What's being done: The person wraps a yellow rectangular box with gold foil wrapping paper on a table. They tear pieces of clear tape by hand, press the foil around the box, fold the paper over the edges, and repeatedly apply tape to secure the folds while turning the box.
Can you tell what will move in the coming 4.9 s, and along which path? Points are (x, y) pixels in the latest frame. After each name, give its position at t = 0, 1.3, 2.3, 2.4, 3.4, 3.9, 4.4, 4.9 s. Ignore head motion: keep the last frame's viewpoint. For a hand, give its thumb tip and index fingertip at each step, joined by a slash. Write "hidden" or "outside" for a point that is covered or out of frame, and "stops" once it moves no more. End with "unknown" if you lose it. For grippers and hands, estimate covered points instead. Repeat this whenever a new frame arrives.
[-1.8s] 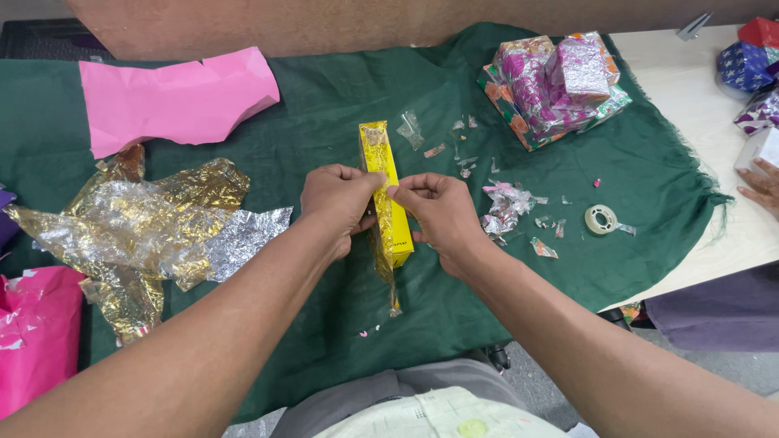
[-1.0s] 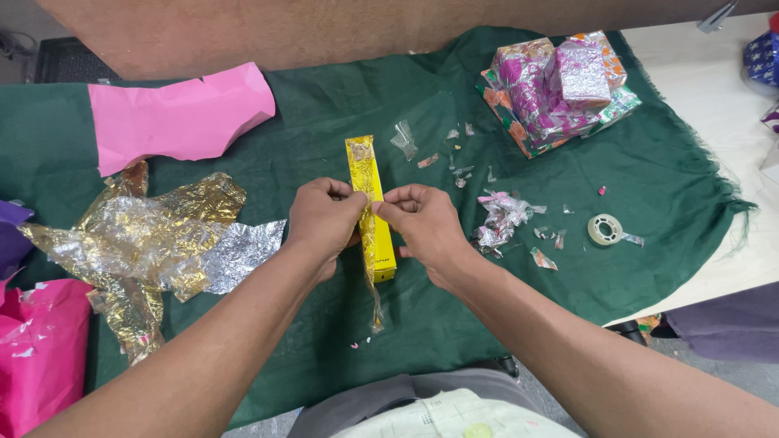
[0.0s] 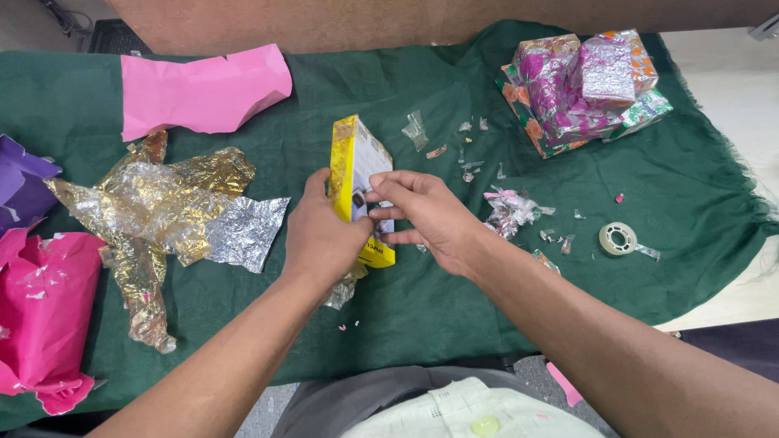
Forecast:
yellow box with gold foil: (358, 189) (377, 132) (351, 152) (350, 152) (347, 170) (339, 156) stops
left hand: (367, 219)/(324, 170) (399, 202)/(362, 150) (372, 183)/(349, 173) (374, 186)/(345, 170) (395, 250)/(383, 229) (346, 212)/(343, 189) (369, 162)/(378, 167) (386, 170)/(392, 179)
right hand: (377, 184)/(367, 188) (397, 151)/(396, 135) (403, 151)/(371, 159) (394, 150)/(371, 163) (382, 189)/(377, 181) (431, 185)/(423, 181) (446, 182)/(439, 185) (493, 167)/(487, 166)

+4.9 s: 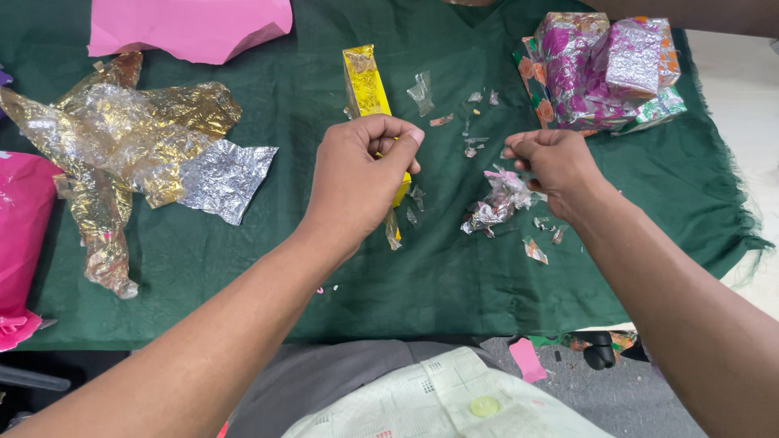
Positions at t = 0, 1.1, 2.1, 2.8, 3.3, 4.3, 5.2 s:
piece of clear tape: (473, 142) hidden (473, 146) (458, 135) (471, 131) (461, 123) (463, 143)
left hand: (420, 134)/(423, 145) (415, 124)/(428, 129) (433, 136)/(445, 140) (437, 133)/(447, 137) (456, 164)/(459, 137) (444, 133)/(445, 106) (449, 130)/(447, 148)
right hand: (513, 146)/(507, 145) (452, 167)/(455, 151) (476, 146)/(478, 132) (457, 133)/(465, 129) (473, 136)/(465, 139) (492, 133)/(486, 118) (489, 143)/(469, 128)

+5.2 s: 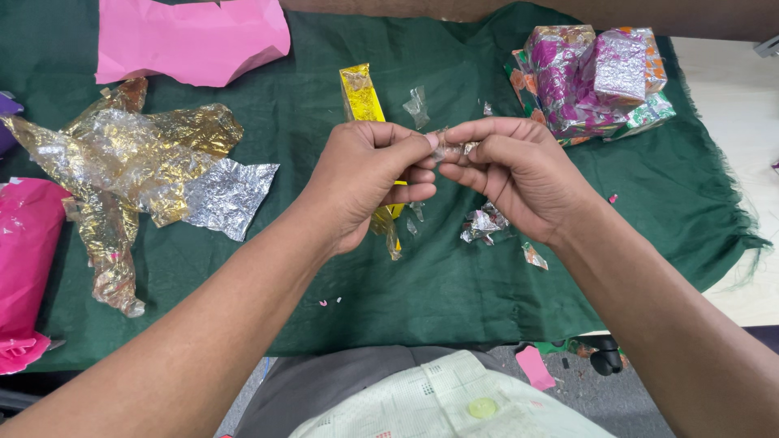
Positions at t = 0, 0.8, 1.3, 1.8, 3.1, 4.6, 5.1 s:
piece of clear tape: (442, 148) (394, 111) (403, 127) (399, 131) (397, 129) (429, 122) (438, 129)
left hand: (431, 137)/(431, 155) (376, 99)/(389, 121) (384, 114)/(392, 138) (376, 116)/(388, 136) (377, 118)/(389, 134) (406, 116)/(410, 103) (420, 125)/(426, 132)
right hand: (473, 149)/(453, 135) (495, 140)/(472, 138) (445, 163)/(448, 170) (425, 157)/(440, 138) (423, 178)/(428, 162) (461, 120)/(452, 127) (459, 129)/(453, 129)

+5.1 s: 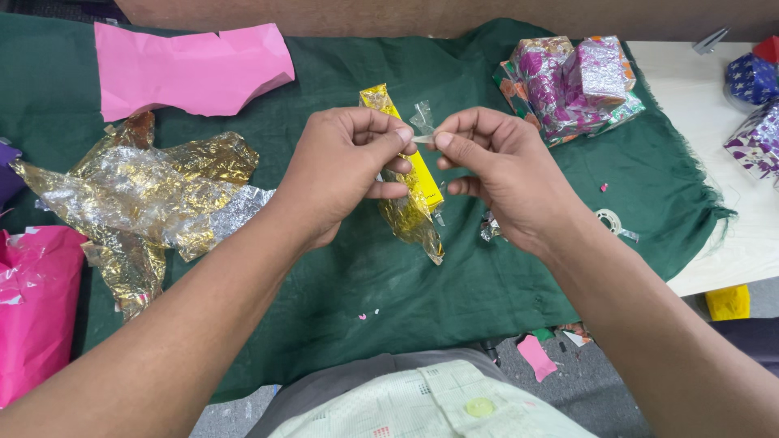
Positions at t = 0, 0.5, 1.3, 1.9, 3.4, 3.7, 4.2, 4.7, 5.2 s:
yellow box with gold foil: (403, 168) (403, 168) (403, 168) (403, 168) (364, 163) stops
piece of clear tape: (422, 139) (432, 133) (426, 154) (430, 157) (404, 154) (389, 156) (398, 157) stops
left hand: (405, 136)/(410, 142) (389, 128)/(402, 142) (413, 142)/(420, 142) (409, 141)/(415, 143) (359, 167)/(346, 157) (373, 180)/(359, 172) (402, 180)/(362, 145) (387, 167)/(376, 152) (393, 165)/(391, 161)
right hand: (443, 137)/(437, 138) (444, 139)/(439, 137) (440, 163)/(426, 151) (436, 170)/(424, 144) (410, 147)/(407, 151) (389, 155)/(393, 160) (405, 141)/(408, 157) (401, 150)/(399, 155) (394, 161)/(401, 164)

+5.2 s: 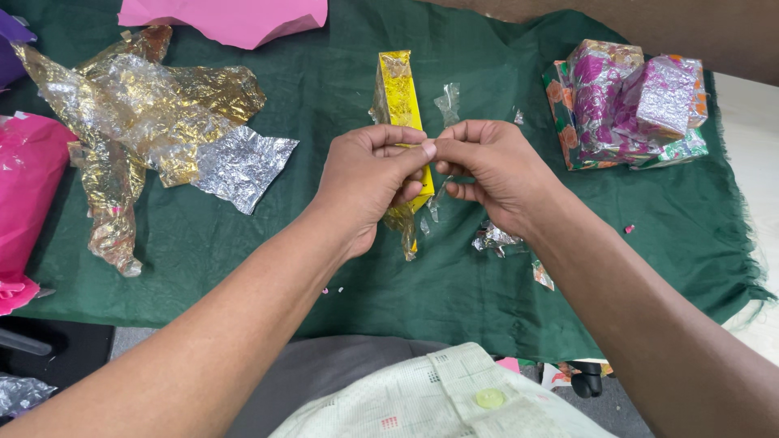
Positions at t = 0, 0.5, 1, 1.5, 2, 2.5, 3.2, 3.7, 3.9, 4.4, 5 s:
left hand: (429, 148)/(427, 144) (407, 141)/(415, 141) (405, 144)/(406, 152) (406, 146)/(402, 135) (398, 143)/(391, 138) (416, 150)/(398, 132) (411, 150)/(388, 137) (409, 149)/(388, 138) (408, 150)/(387, 138) (407, 147)/(389, 145) (410, 162)/(406, 150)
right hand: (431, 144)/(436, 149) (433, 145)/(430, 146) (432, 142)/(430, 143) (433, 143)/(430, 141) (434, 144)/(433, 144) (433, 145)/(432, 143) (440, 148)/(436, 150) (429, 152)/(421, 165) (426, 152)/(415, 166) (439, 141)/(427, 156) (432, 159)/(424, 154)

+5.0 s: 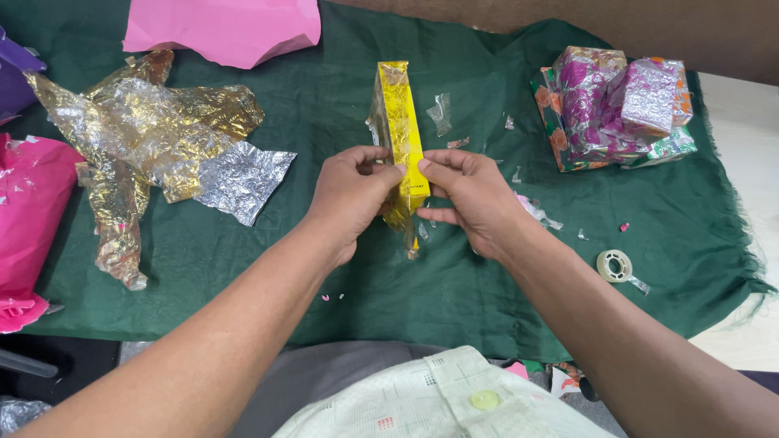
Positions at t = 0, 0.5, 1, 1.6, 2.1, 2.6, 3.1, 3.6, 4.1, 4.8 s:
yellow box with gold foil: (400, 141) (409, 111) (411, 126) (417, 136) stops
piece of clear tape: (427, 213) (427, 213) (427, 213) (427, 213) (427, 213) (447, 194) (453, 187) (488, 179) (477, 131) (455, 131)
left hand: (400, 169)/(396, 157) (427, 160)/(389, 120) (423, 217)/(392, 129) (431, 189)/(390, 157) (418, 152)/(426, 172) (416, 161)/(424, 182) (423, 162)/(431, 181) (450, 157)/(456, 178) (433, 153)/(432, 169) (435, 158)/(435, 157)
right hand: (422, 165)/(414, 161) (434, 139)/(421, 136) (421, 155)/(416, 145) (455, 167)/(449, 162) (469, 203)/(464, 205) (456, 216)/(460, 219) (457, 209)/(457, 211) (479, 198)/(476, 201) (458, 171)/(459, 174) (442, 168)/(441, 159)

